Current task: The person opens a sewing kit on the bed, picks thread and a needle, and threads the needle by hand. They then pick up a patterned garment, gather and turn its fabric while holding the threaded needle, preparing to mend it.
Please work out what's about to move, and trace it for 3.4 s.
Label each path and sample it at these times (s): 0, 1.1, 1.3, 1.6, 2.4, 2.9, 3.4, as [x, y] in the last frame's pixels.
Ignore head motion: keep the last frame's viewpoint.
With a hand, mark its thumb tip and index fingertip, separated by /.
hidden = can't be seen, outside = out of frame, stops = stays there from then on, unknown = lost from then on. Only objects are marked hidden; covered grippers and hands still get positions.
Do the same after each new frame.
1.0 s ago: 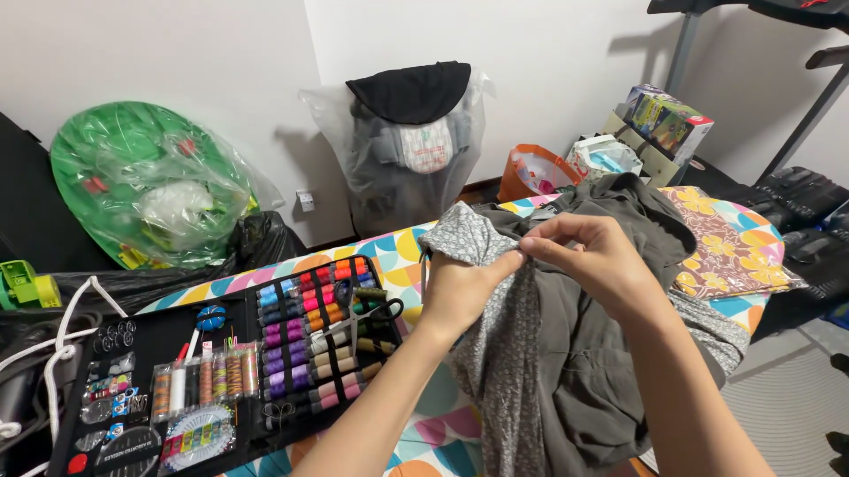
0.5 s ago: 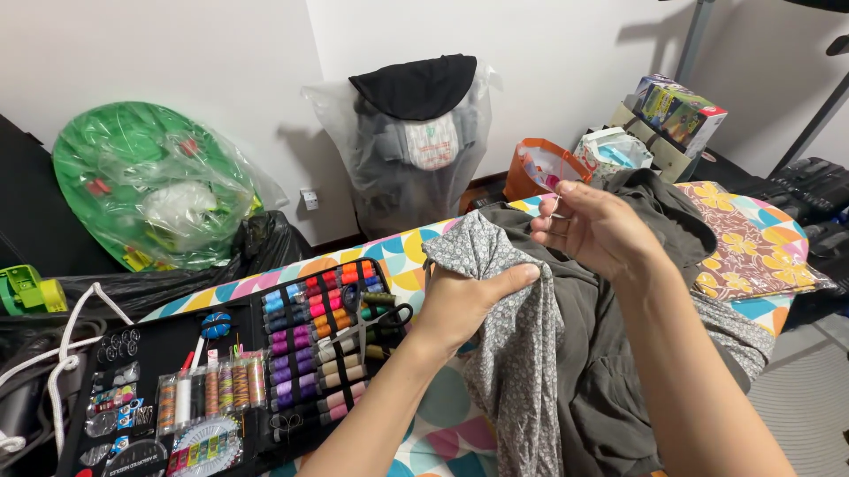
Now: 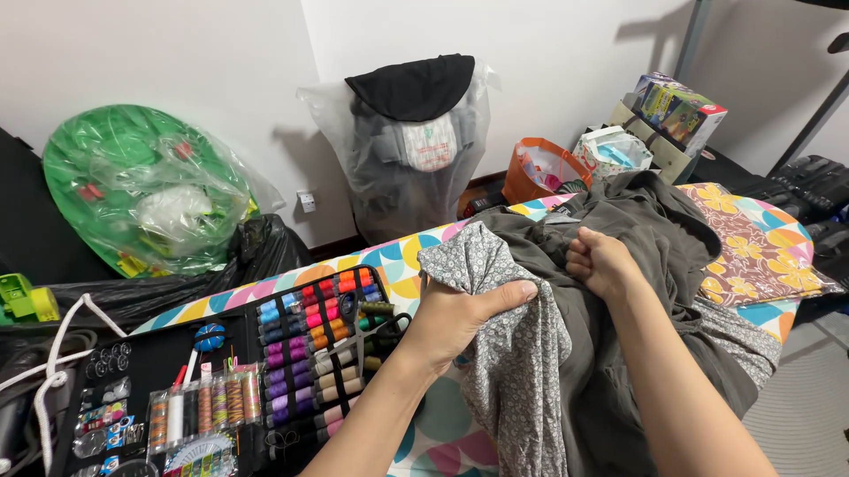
grey floral patterned garment: [508, 331] [490, 334] [491, 333] [492, 333] stops
sewing needle with thread: [576, 233] [563, 207] [553, 223] [526, 242] [529, 223] [517, 270] [526, 267]
left hand: [527, 291]/[515, 269] [488, 312]/[487, 281] [493, 308]/[490, 278] [497, 306]/[492, 277] [507, 298]/[498, 270] stops
right hand: [578, 223]/[582, 235] [568, 207]/[559, 210] [558, 226]/[552, 225] [542, 240]/[518, 242] [532, 219]/[528, 216] [539, 254]/[508, 267] [535, 255]/[530, 266]

